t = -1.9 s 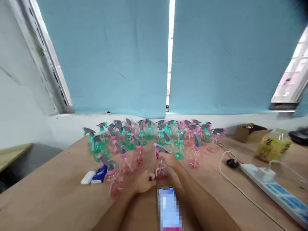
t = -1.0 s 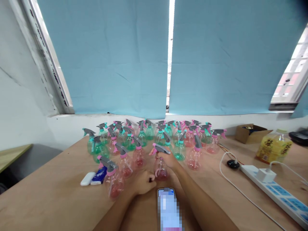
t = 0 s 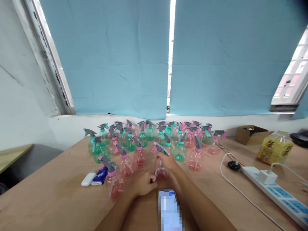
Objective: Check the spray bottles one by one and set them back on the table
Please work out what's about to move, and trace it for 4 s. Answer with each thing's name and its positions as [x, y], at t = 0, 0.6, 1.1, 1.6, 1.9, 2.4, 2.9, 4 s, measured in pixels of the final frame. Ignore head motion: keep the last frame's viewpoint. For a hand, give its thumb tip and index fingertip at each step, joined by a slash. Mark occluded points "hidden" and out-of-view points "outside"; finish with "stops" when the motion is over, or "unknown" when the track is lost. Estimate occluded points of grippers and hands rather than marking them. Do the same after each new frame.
pink spray bottle with grey head: [161, 164] [155, 156] [153, 153] stops
green spray bottle with grey head: [168, 146] [168, 146] [168, 146] [167, 150] [166, 154] [166, 155] [164, 165] [163, 169]
left hand: [154, 184]/[150, 187] [153, 169]/[153, 182] [154, 170]/[156, 169] [156, 170]/[156, 162] [156, 171]/[156, 162] [156, 172]/[158, 164] [156, 172]/[158, 173] [153, 173]/[155, 174]
right hand: [157, 154]/[154, 152] [155, 157]/[155, 144] [157, 153]/[158, 142] [166, 141]/[168, 134] [165, 146]/[165, 139] [167, 149]/[164, 145] [160, 157]/[154, 154] [160, 160]/[154, 159]

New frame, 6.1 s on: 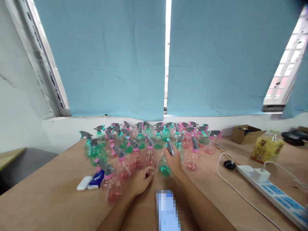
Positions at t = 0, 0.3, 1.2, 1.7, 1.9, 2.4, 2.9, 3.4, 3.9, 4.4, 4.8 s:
green spray bottle with grey head: [166, 161] [165, 159] [164, 153] [162, 148] stops
green spray bottle with grey head: [179, 148] [179, 148] [179, 148] [179, 148] [177, 149] [177, 150] [177, 152] [173, 163] [165, 170] [164, 166] [163, 167]
right hand: [166, 150]/[165, 148] [164, 152]/[167, 143] [163, 153]/[168, 143] [172, 151]/[175, 144] [176, 150]/[183, 142] [175, 150]/[182, 143] [173, 151]/[185, 140] [170, 154]/[176, 142] [162, 161]/[159, 153] [158, 158]/[155, 149] [157, 159]/[153, 155]

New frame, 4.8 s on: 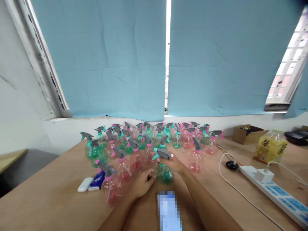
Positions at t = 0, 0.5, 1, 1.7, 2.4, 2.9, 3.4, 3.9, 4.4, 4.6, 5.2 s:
green spray bottle with grey head: [165, 168] [163, 169] [162, 171] [163, 171] [163, 171] [163, 172] [166, 167] [178, 160] [177, 157] [176, 155] [177, 151]
left hand: [155, 176]/[157, 175] [150, 172]/[153, 171] [150, 173]/[153, 172] [151, 173]/[154, 172] [151, 171]/[153, 174] [150, 168]/[151, 176] [153, 171]/[146, 182] [152, 168]/[145, 178] [153, 170]/[148, 180] [153, 170]/[148, 180] [153, 171]/[150, 181]
right hand: [158, 160]/[154, 156] [156, 162]/[151, 158] [158, 162]/[152, 159] [158, 161]/[152, 159] [159, 161]/[152, 157] [157, 161]/[152, 157] [164, 156]/[162, 156] [178, 149]/[181, 143] [176, 153]/[180, 142] stops

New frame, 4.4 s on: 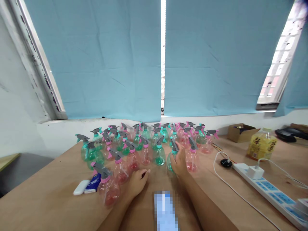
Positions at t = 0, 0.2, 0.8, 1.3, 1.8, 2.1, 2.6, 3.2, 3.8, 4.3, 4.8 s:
pink spray bottle with grey head: [192, 156] [192, 156] [192, 156] [192, 156] [192, 158] [187, 163] [169, 171] [161, 170] stops
right hand: [173, 153]/[176, 142] [171, 152]/[175, 142] [171, 154]/[176, 142] [180, 147]/[186, 137] [189, 146]/[192, 140] [185, 152]/[187, 154] [164, 162]/[158, 160] [158, 162]/[152, 160] stops

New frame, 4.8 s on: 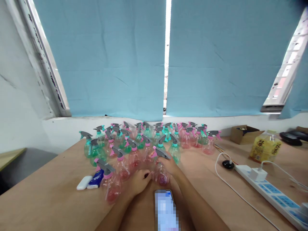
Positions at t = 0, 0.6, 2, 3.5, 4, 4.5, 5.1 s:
pink spray bottle with grey head: [162, 168] [163, 166] [190, 153] stops
pink spray bottle with grey head: [111, 183] [111, 183] [111, 183] hidden [149, 173] [160, 163] [164, 166]
right hand: [159, 161]/[153, 157] [158, 157]/[156, 154] [187, 154]/[194, 147] [163, 169]/[166, 176] [162, 170]/[161, 156] [156, 155]/[153, 148] [158, 157]/[153, 152]

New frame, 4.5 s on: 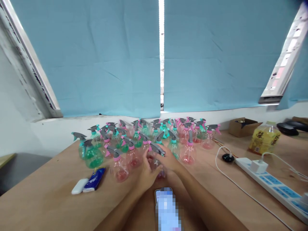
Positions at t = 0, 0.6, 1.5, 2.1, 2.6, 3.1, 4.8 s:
pink spray bottle with grey head: [159, 162] [163, 165] [163, 166] [163, 166] [164, 166] [164, 166] [114, 194]
left hand: [160, 165]/[149, 149] [147, 168]/[144, 176] [148, 173]/[146, 174] [147, 173]/[145, 174] [146, 175]/[145, 174] [147, 175]/[145, 175] [118, 206]/[111, 181]
right hand: [154, 154]/[151, 146] [157, 156]/[151, 151] [160, 159]/[155, 157] [161, 159]/[156, 158] [160, 159]/[154, 157] [160, 159]/[154, 157] [124, 164]/[116, 157]

